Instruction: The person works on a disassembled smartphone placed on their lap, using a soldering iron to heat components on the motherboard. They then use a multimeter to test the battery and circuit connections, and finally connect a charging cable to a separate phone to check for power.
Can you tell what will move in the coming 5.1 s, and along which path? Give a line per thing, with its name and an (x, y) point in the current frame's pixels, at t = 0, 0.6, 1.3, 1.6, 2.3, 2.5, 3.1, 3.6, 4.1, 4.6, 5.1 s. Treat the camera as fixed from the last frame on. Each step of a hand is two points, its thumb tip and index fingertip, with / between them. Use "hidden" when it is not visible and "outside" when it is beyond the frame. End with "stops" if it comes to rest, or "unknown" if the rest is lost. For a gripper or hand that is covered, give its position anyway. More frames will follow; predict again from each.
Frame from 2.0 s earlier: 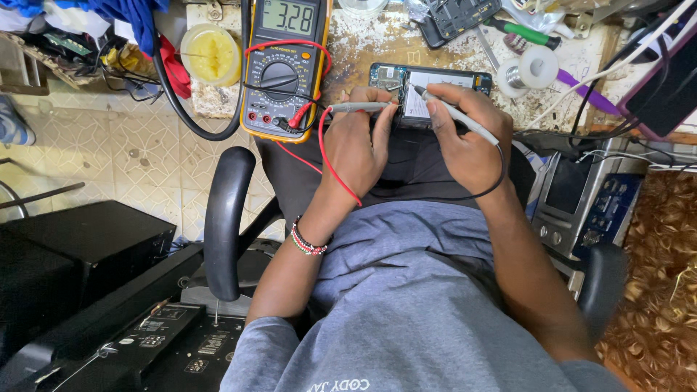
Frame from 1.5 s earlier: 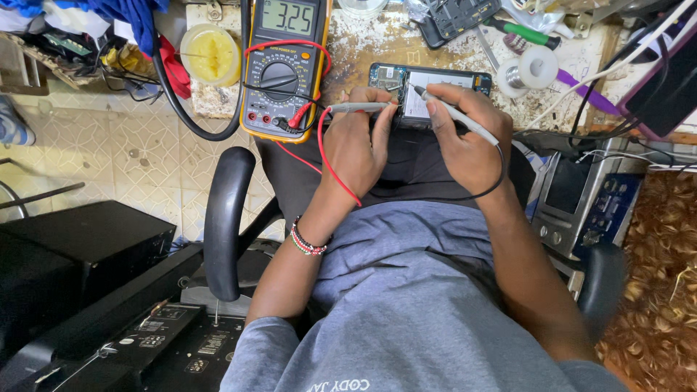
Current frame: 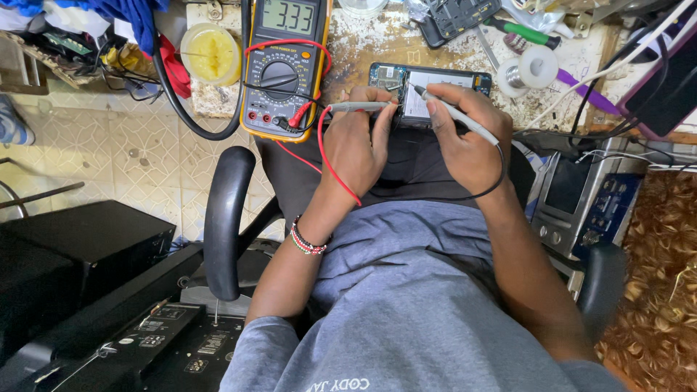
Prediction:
red-tipped grey multimeter probe with red lead: (360, 107) (348, 109) (435, 223) (437, 210) (443, 195) stops
black-tipped grey multimeter probe with black lead: (458, 114) (498, 157) (445, 207) stops
white charging cable: (560, 99) (560, 99) (560, 99) (560, 99) (549, 167) (552, 172) (566, 197) (559, 194) (552, 192) (540, 184) (540, 184)
left hand: (396, 114)/(389, 105) (385, 116)/(387, 103) (428, 249)/(455, 240) (448, 264)/(458, 234) (530, 252)/(556, 210) (598, 231)/(616, 189) outside outside outside outside (517, 238)/(488, 237)
right hand: (435, 101)/(431, 82) (472, 145)/(469, 128) (530, 181)/(520, 172) (513, 161)/(507, 153) (546, 228)/(547, 208) (619, 208)/(611, 197) (651, 141)/(618, 149) (636, 152)/(615, 150) (655, 148)/(624, 148) (693, 151)/(665, 153) outside

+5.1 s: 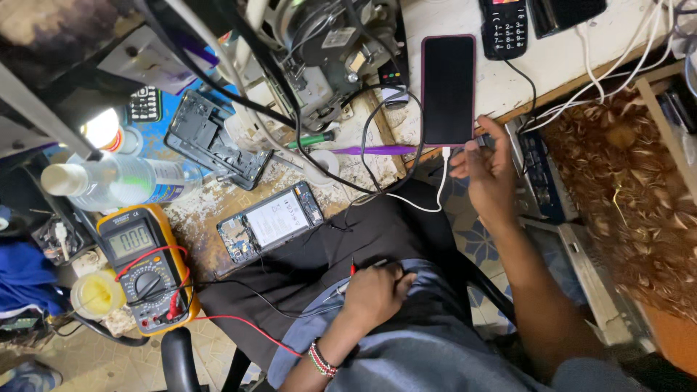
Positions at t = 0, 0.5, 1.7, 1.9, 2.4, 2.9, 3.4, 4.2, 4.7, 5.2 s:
left hand: (415, 282)/(395, 292) (414, 275)/(391, 292) (415, 276)/(396, 297) (415, 276)/(395, 298) (412, 279)/(397, 297) (391, 293)/(384, 299) stops
right hand: (473, 150)/(479, 126) (455, 155)/(486, 117) (472, 154)/(489, 125) (469, 155)/(490, 125) (475, 151)/(491, 126) (471, 144)/(477, 129) (461, 153)/(468, 131) stops

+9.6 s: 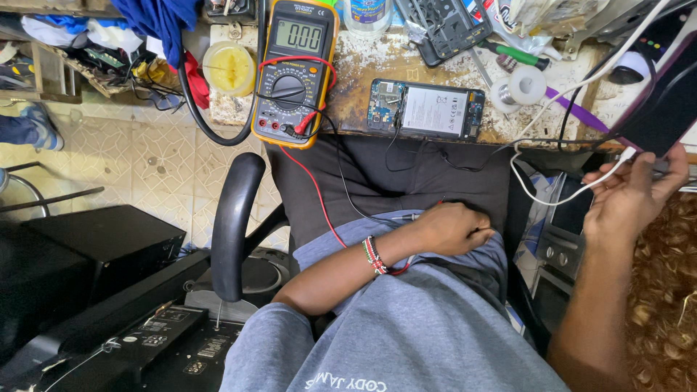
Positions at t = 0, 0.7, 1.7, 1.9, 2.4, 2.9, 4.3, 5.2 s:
left hand: (494, 241)/(474, 243) (494, 240)/(476, 243) (494, 240)/(475, 244) (494, 240)/(475, 243) (494, 240)/(475, 243) (494, 241)/(473, 243) outside outside

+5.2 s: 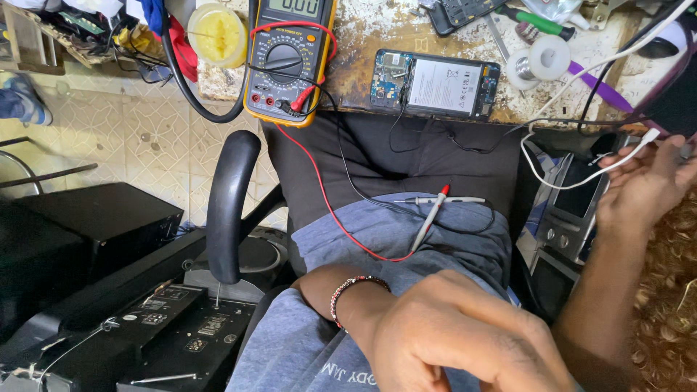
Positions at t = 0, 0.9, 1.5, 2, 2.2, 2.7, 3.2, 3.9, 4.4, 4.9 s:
left hand: outside outside outside outside outside outside outside outside (446, 387)/outside outside

